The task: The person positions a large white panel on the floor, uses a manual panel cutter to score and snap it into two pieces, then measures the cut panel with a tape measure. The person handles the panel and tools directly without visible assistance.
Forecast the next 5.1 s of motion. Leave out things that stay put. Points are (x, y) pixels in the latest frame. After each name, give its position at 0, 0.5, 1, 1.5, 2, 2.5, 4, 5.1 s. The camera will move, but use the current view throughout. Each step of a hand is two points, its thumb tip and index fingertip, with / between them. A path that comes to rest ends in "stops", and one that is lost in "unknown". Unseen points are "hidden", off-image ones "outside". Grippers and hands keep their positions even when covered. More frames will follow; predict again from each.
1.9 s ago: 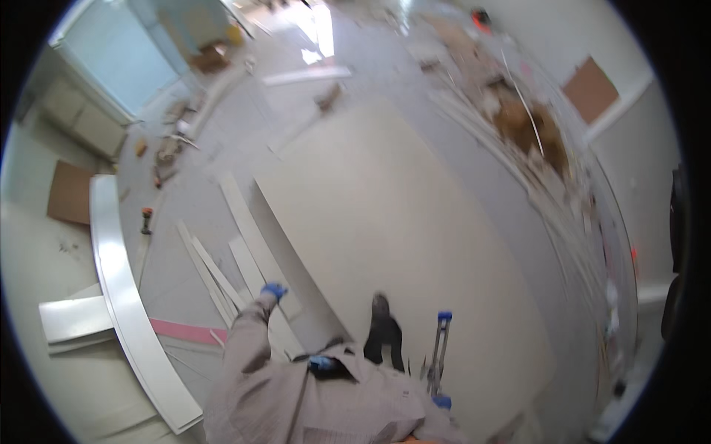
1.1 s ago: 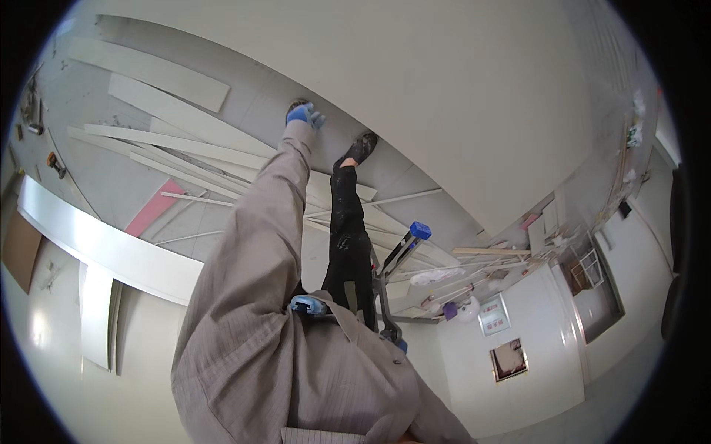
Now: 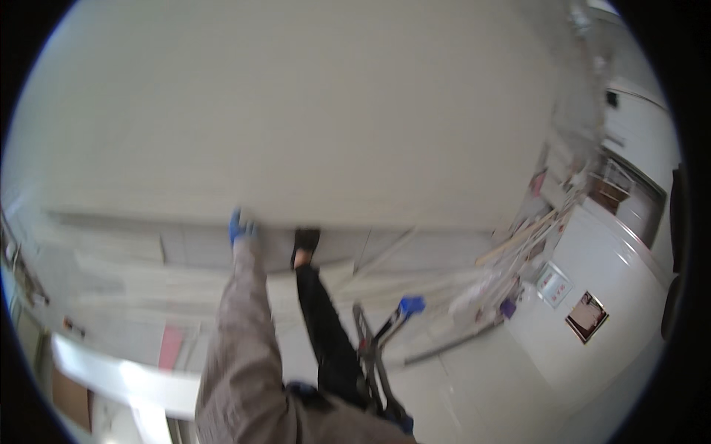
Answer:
large white panel: (306, 111) (248, 36) hidden hidden outside outside outside hidden
metal panel cutter with blue end cap: (371, 350) (373, 356) (407, 350) (486, 280) (534, 192) (552, 136) (612, 172) (621, 74)
left hand: (234, 209)/(239, 206) (239, 225)/(242, 223) (212, 234)/(223, 233) unknown
right hand: (379, 391)/(381, 389) (365, 345)/(367, 342) (384, 365)/(383, 359) (483, 282)/(476, 276) (534, 248)/(518, 262) (556, 202)/(547, 203) (615, 202)/(613, 201) (626, 95)/(625, 94)

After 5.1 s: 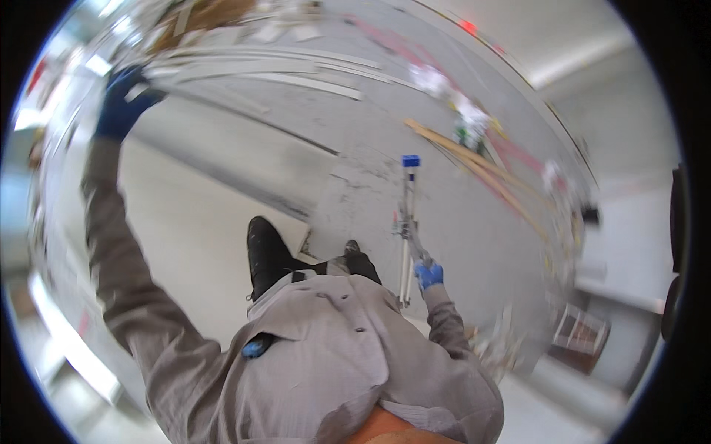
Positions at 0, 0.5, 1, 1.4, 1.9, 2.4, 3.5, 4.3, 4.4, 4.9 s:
large white panel: (217, 139) (195, 145) (185, 160) (210, 160) (211, 159) (210, 162) (218, 167) (161, 143) (149, 147) (208, 123)
metal panel cutter with blue end cap: (409, 228) (390, 144) (382, 89) (370, 102) (366, 96) (363, 97) (350, 98) (348, 104) (353, 103) (349, 57)
left hand: (153, 98)/(144, 85) (174, 89)/(159, 84) (200, 89)/(181, 83) (208, 84)/(196, 70) (198, 82)/(201, 59) (201, 79)/(191, 64) (186, 76)/(149, 60) (321, 193)/(258, 155) (181, 150)/(137, 144) (101, 72)/(84, 89)
right hand: (416, 263)/(418, 262) (488, 239)/(484, 226) (552, 251)/(542, 222) (560, 250)/(545, 219) (562, 247)/(550, 215) (560, 244)/(545, 220) (552, 246)/(537, 191) (550, 240)/(539, 206) (553, 236)/(541, 198) (557, 195)/(540, 157)

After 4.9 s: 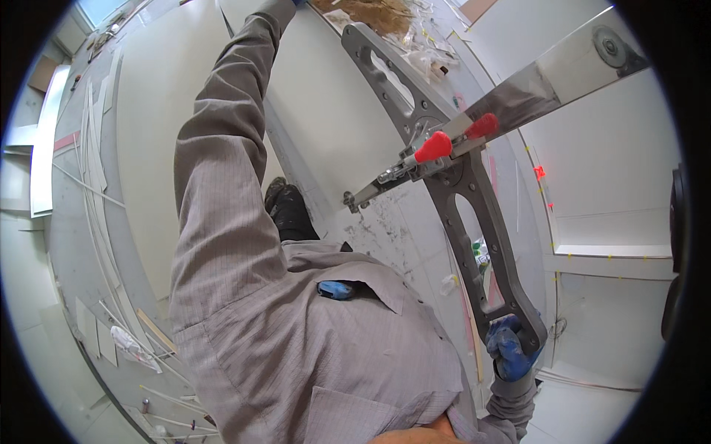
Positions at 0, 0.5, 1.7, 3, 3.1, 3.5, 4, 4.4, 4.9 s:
large white panel: (317, 105) (322, 103) (271, 5) outside stops
metal panel cutter with blue end cap: (448, 161) (449, 156) outside outside outside outside outside outside outside
right hand: (503, 338)/(508, 307) (502, 326)/(505, 304) (370, 4)/(373, 0) outside outside outside outside outside outside

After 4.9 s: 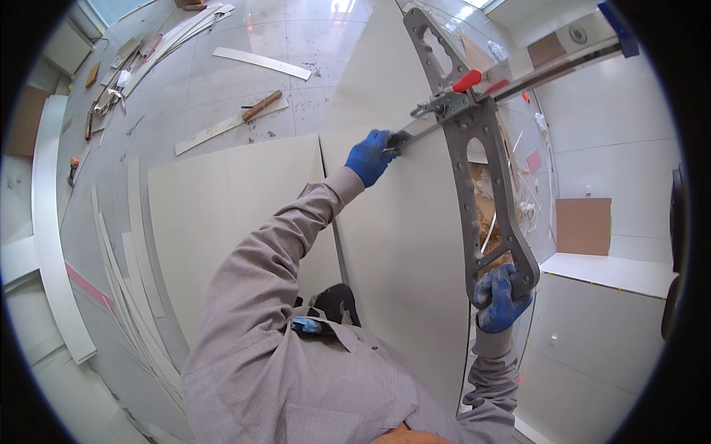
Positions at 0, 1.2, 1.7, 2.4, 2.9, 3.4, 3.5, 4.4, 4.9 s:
large white panel: (405, 228) (357, 226) (345, 237) (344, 321) (331, 402) (353, 419) (353, 419) (387, 430) (403, 427)
metal panel cutter with blue end cap: (467, 114) (396, 1) (510, 96) outside outside outside (223, 414) (264, 403) outside
left hand: (392, 151)/(390, 133) (366, 179)/(374, 150) (345, 164)/(358, 142) (322, 153)/(347, 168) (344, 229)/(354, 254) (379, 381)/(377, 375) (348, 405)/(365, 408) (423, 425)/(435, 422) (440, 432)/(455, 426)
right hand: (496, 268)/(497, 269) (431, 91)/(430, 89) (523, 174)/(524, 172) outside outside (193, 431)/(193, 429) (193, 402)/(194, 401) (252, 400)/(251, 398) outside/(289, 443)

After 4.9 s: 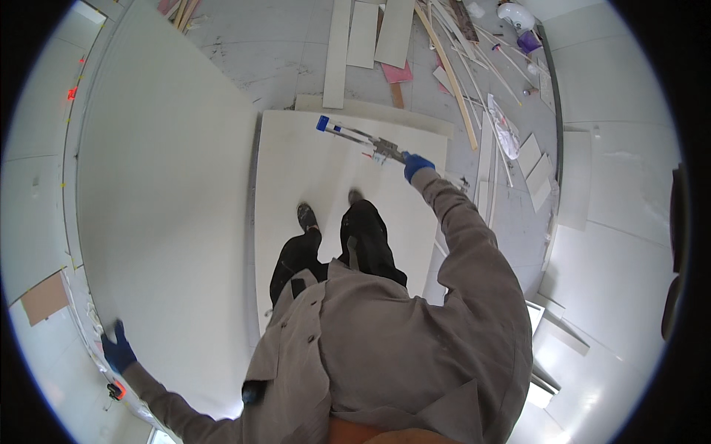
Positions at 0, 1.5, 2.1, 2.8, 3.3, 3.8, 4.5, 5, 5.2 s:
large white panel: (167, 211) (190, 336) outside outside outside outside outside stops
metal panel cutter with blue end cap: (384, 148) (352, 100) stops
left hand: (117, 324)/(104, 332) (197, 422)/(191, 432) (186, 434)/(180, 435) outside outside outside outside stops
right hand: (408, 161)/(406, 159) (338, 196)/(333, 188) outside outside outside outside outside (274, 435)/(269, 425) (254, 433)/(250, 422)

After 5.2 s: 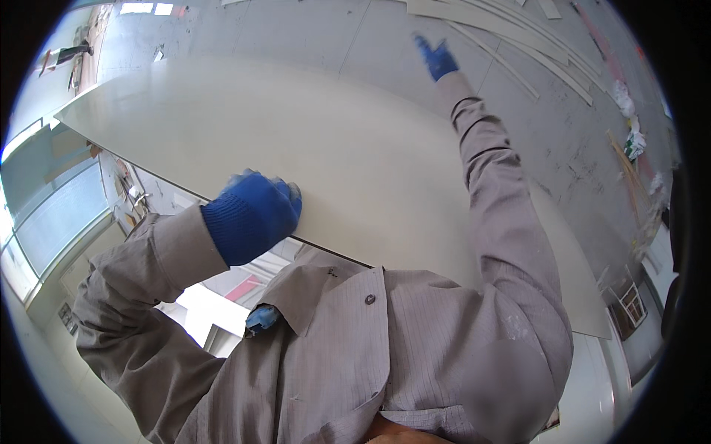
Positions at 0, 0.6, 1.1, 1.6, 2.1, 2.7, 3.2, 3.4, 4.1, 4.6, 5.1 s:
large white panel: (333, 166) (315, 178) (457, 213) (416, 130) (354, 84) (289, 118) (226, 265) (243, 323) (255, 370) (224, 365) (201, 342)
left hand: (270, 209)/(278, 192) (258, 207)/(264, 192) (217, 147)/(246, 133) (232, 60)/(252, 58) (251, 26)/(267, 24) (161, 160)/(164, 155) (193, 310)/(195, 303) (234, 352)/(235, 346) (300, 388)/(301, 385) (287, 394)/(286, 393) (259, 376)/(258, 374)
right hand: (403, 63)/(418, 66) (390, 93)/(412, 91) (506, 289)/(508, 264) (512, 193)/(508, 176) (551, 159)/(547, 149) (511, 107)/(501, 97) (379, 122)/(353, 120) (306, 209)/(281, 211) (184, 330)/(177, 330) (172, 331)/(171, 334) (168, 319)/(168, 320)

